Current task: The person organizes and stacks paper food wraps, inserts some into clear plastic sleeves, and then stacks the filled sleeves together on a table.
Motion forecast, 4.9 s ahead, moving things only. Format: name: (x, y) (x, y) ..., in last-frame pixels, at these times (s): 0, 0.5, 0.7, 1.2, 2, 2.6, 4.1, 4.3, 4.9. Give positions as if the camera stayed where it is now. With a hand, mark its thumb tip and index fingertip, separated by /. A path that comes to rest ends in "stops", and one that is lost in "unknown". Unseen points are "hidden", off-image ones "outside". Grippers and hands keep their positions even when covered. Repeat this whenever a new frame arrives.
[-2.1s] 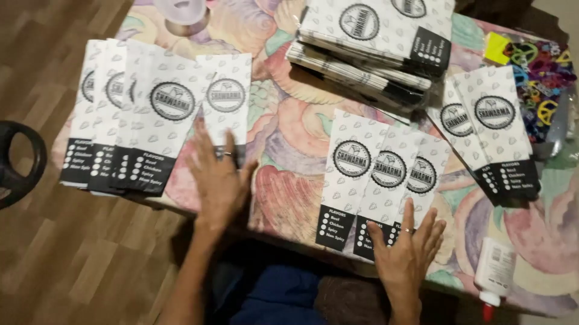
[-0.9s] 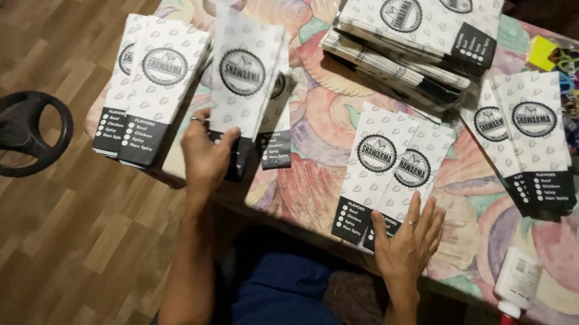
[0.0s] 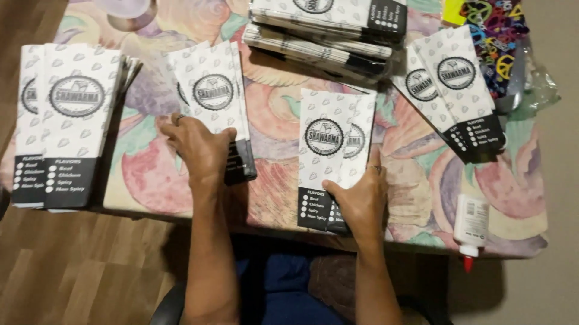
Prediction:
stack of shawarma paper wraps: (215, 107) (239, 124) (294, 148) (357, 156) (366, 160) (366, 160) (316, 170) (316, 166) (318, 165)
small bunch of shawarma paper wraps: (335, 155) (369, 143) (443, 106) (444, 101) (472, 140) hidden hidden hidden hidden
left hand: (235, 133)/(183, 120) (248, 147)/(219, 128) (297, 174)/(276, 151) (363, 177)/(340, 154) (362, 171)/(344, 157) (368, 171)/(353, 154) (267, 177)/(265, 136) (273, 166)/(260, 131) (274, 166)/(263, 135)
right hand: (325, 187)/(379, 146) (374, 177)/(417, 128) (449, 144)/(496, 101) (442, 131)/(494, 96) (453, 175)/(499, 149) (398, 176)/(403, 167) (360, 187)/(405, 147) (370, 200)/(407, 154) (413, 169)/(412, 168)

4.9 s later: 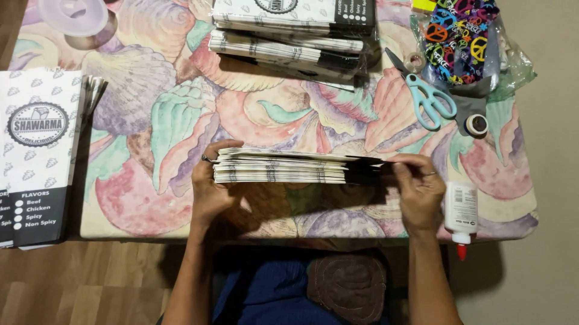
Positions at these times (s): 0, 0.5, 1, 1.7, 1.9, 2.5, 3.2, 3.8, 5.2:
stack of shawarma paper wraps: (299, 168) (298, 169) (297, 169) (298, 167) (299, 167) (305, 188) (267, 215) (370, 259) (364, 180)
left hand: (254, 174)/(238, 143) (252, 174)/(237, 143) (254, 175)/(239, 143) (253, 174)/(238, 141) (254, 173)/(239, 141) (266, 201)/(253, 169) (437, 243)/(405, 225) (419, 280)/(403, 254) (267, 227)/(249, 203)
right hand: (396, 162)/(395, 161) (383, 176)/(385, 175) (399, 169)/(398, 171) (389, 175)/(389, 166) (364, 205)/(387, 150) (365, 197)/(378, 164) (413, 247)/(448, 205) (409, 269)/(420, 266) (462, 162)/(489, 149)

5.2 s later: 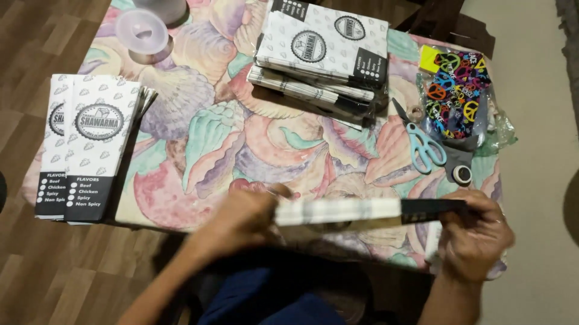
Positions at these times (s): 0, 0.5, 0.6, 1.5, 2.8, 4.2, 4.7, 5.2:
stack of shawarma paper wraps: (362, 212) (336, 182) (338, 186) (316, 193) (323, 198) stops
plastic sleeve filled with wraps: (324, 42) (324, 42) (324, 42) (324, 42) (330, 80) (427, 99) stops
plastic sleeve filled with wraps: hidden hidden hidden hidden (368, 42) (368, 42) (320, 54) (323, 55)
left hand: (275, 239)/(264, 217) (293, 194)/(281, 136) (305, 183)/(299, 164) (272, 171)/(259, 148) (337, 103)/(317, 106) (376, 118)/(378, 109) (267, 46)/(255, 53) (268, 60)/(255, 56)
right hand: (443, 209)/(464, 202) (392, 207)/(401, 207) (392, 208)/(400, 207) (365, 198)/(380, 190) (389, 96)/(399, 102) (443, 137)/(465, 129) (362, 89)/(366, 94) (368, 94)/(373, 96)

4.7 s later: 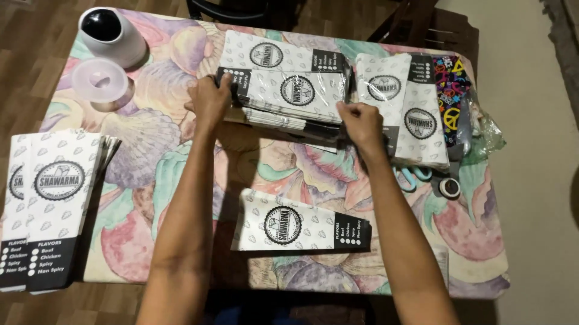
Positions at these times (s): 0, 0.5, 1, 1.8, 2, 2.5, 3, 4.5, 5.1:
plastic sleeve filled with wraps: (402, 108) (402, 108) (400, 104) (439, 106) (450, 123) (431, 166) (280, 184) (168, 211) (168, 211)
plastic sleeve filled with wraps: (285, 77) (287, 78) (290, 78) (290, 78) (290, 78) (290, 78) (290, 78) (293, 82) (319, 108)
left hand: (230, 75)/(220, 82) (232, 88)/(219, 86) (244, 90)/(242, 79) (355, 129)/(355, 125) (380, 124)/(369, 116) (368, 177)/(364, 156) (193, 205)/(189, 178) (219, 146)/(218, 138) (273, 117)/(274, 128)
right hand: (332, 108)/(338, 111) (338, 112)/(345, 113) (425, 126)/(441, 124) (452, 140)/(465, 128) (464, 174)/(483, 155) (437, 218)/(454, 183) (309, 208)/(330, 158) (349, 122)/(350, 126) (355, 146)/(356, 147)

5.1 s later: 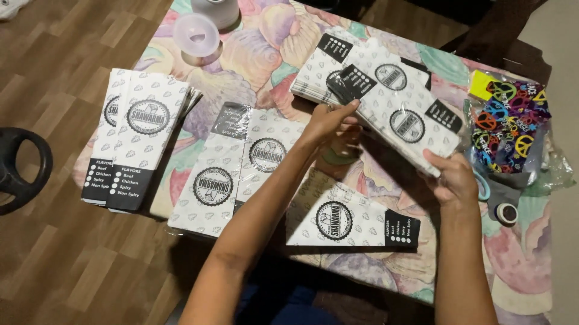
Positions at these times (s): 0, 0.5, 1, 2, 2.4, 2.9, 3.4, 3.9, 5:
plastic sleeve filled with wraps: (398, 107) (402, 135) (437, 133) (482, 163) (466, 147) (294, 119) (246, 178) (242, 184) (238, 180)
plastic sleeve filled with wraps: (321, 70) (321, 70) (321, 70) (321, 70) (321, 70) (321, 70) (321, 70) (321, 70) (379, 87)
left hand: (359, 104)/(354, 116) (359, 116)/(342, 86) (467, 128)/(475, 117) (517, 161)/outside (514, 149)/(532, 123) (214, 98)/(178, 78) (193, 230)/(199, 231) (201, 230)/(181, 258) (304, 100)/(304, 80)
right hand: (425, 152)/(424, 153) (448, 171)/(462, 154) (398, 212)/(447, 158) (547, 192)/outside (515, 196)/outside (361, 163)/(368, 159) (274, 124)/(280, 116) (369, 132)/(395, 107) (343, 129)/(358, 96)

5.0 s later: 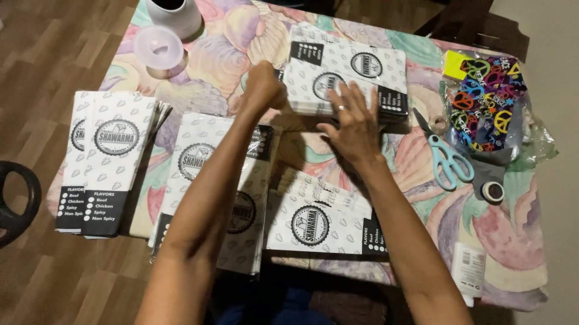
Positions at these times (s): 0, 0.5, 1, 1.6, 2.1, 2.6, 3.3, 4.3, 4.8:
plastic sleeve filled with wraps: (346, 79) (404, 58) (424, 122) (425, 148) (405, 141) (307, 120) (214, 201) (218, 184) (218, 184)
left hand: (276, 101)/(274, 81) (298, 62)/(307, 18) (405, 119)/(405, 70) (443, 145)/(447, 82) (409, 138)/(409, 112) unknown
right hand: (318, 125)/(328, 91) (415, 61)/(435, 49) (484, 114)/(498, 98) (482, 139)/(527, 131) (529, 147)/(522, 150) (340, 198)/(350, 133) (265, 136)/(264, 127) unknown

